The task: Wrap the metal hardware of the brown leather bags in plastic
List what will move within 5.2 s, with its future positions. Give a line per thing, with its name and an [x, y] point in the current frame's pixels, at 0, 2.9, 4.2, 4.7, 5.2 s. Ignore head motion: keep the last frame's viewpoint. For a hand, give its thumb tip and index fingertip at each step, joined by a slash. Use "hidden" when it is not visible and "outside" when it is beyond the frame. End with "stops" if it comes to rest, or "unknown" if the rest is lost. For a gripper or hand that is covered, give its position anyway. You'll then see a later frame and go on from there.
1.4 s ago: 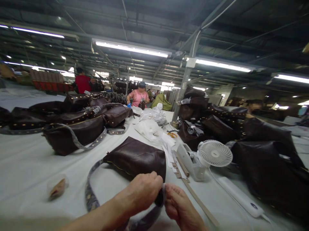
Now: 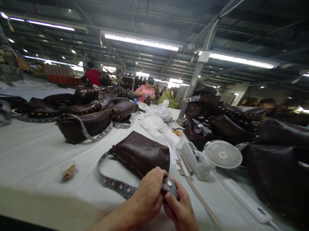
brown leather bag with studded strap: [141, 154] [139, 154] [145, 154] [148, 158] [154, 161]
left hand: [162, 194]/[169, 185] [150, 184]/[154, 182] [152, 175]/[153, 173] [149, 179]/[150, 180] [145, 189]/[149, 173]

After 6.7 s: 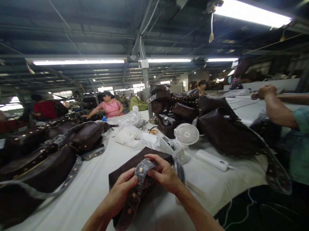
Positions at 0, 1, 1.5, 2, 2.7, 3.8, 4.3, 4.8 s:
brown leather bag with studded strap: [138, 172] [139, 180] [141, 178] [142, 173] [141, 168] [140, 168] [136, 174] [131, 179]
left hand: [140, 176]/[145, 170] [158, 224]/[160, 229] unknown
right hand: [147, 172]/[146, 157] [190, 184]/[190, 183] [178, 195]/[182, 202] [177, 192]/[178, 197] [159, 192]/[156, 196] [154, 182]/[156, 194] [146, 165]/[148, 174] [176, 189]/[178, 194]

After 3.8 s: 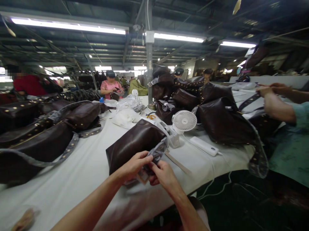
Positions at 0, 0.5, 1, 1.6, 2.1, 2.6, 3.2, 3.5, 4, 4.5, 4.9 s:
brown leather bag with studded strap: [135, 146] [131, 151] [126, 155] [129, 147] [125, 150] [127, 151] [129, 153] [130, 152] [130, 153] [129, 154] [132, 156]
long beige paper strip: [178, 164] [178, 164] [178, 164] [178, 164] [170, 152] [169, 149] [168, 150] [170, 163] [175, 163] [186, 168] [186, 168]
beige and white paper strip: hidden hidden hidden hidden hidden hidden hidden hidden [171, 163] [170, 142] [173, 156]
left hand: [154, 158]/[152, 161] [139, 133]/[138, 137] [134, 128]/[133, 132] [132, 126]/[131, 132] [130, 128]/[130, 132] [136, 128]/[136, 134] [138, 130]/[138, 135] [139, 131]/[139, 135] [139, 131]/[140, 135] [138, 130]/[139, 135] [142, 133]/[142, 138]
right hand: [147, 160]/[148, 169] [142, 144]/[142, 152] [167, 167]/[169, 171] [175, 141]/[176, 144] [173, 159]/[172, 156] [170, 153]/[172, 154] [166, 156]/[165, 151] [170, 166]/[168, 166] [170, 163]/[169, 166] [177, 148]/[171, 146] [166, 147]/[162, 144]

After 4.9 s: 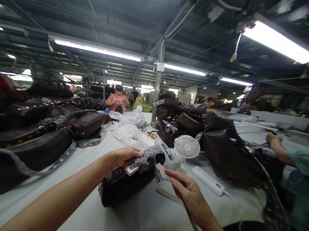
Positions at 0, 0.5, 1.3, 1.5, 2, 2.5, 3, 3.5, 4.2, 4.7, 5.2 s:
brown leather bag with studded strap: [130, 181] [132, 186] [132, 185] [136, 185] [134, 189] [134, 188] [133, 189] [134, 190] [133, 189] [132, 188] [132, 182]
beige and white paper strip: [176, 189] [169, 204] [160, 197] [161, 195] [161, 199] [162, 193] [166, 189] [164, 171] [155, 164] [153, 163] [150, 156]
left hand: [146, 155]/[144, 160] [151, 160]/[148, 163] [155, 163]/[154, 163] [158, 167]/[155, 168] [156, 167]/[155, 160] [157, 166]/[155, 164] [156, 167]/[154, 167] [157, 171]/[156, 167] [154, 175]/[159, 170] [154, 175]/[156, 170] [154, 167]/[155, 166]
right hand: [169, 177]/[165, 172] [152, 169]/[155, 170] [151, 171]/[155, 166] [154, 172]/[160, 172] [157, 167]/[156, 161] [156, 166]/[156, 161] [171, 192]/[163, 181] [162, 170]/[158, 172] [156, 166]/[157, 166] [152, 162]/[155, 163] [149, 157]/[151, 159]

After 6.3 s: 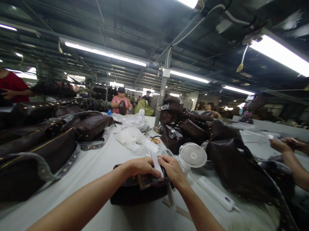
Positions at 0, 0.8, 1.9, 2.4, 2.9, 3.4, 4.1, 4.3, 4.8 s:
right hand: [157, 158]/[162, 166] [159, 155]/[160, 162] [158, 163]/[160, 166] [158, 162]/[161, 165] [157, 163]/[157, 159] [159, 161]/[162, 167] [162, 165]/[158, 170] [161, 168]/[156, 171] [163, 173]/[154, 168]

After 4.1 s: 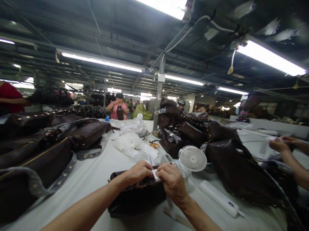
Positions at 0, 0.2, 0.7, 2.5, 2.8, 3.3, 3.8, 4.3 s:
brown leather bag with studded strap: [137, 194] [137, 195] [138, 196] [141, 193] [142, 196] [141, 200] stops
beige and white paper strip: [156, 175] [156, 175] [156, 176] [155, 173] [159, 178] [161, 182] stops
left hand: [152, 177]/[152, 179] [152, 176]/[152, 178] [155, 175]/[153, 176] [157, 173]/[154, 175] [161, 177]/[157, 179] [161, 184]/[160, 185] [161, 181]/[158, 184] [162, 182]/[159, 183]
right hand: [160, 173]/[156, 179] [159, 176]/[155, 179] [162, 182]/[152, 177] [188, 180]/[193, 188] [184, 181]/[183, 187] [162, 183]/[162, 196] [161, 184]/[162, 198] [165, 194]/[163, 190]

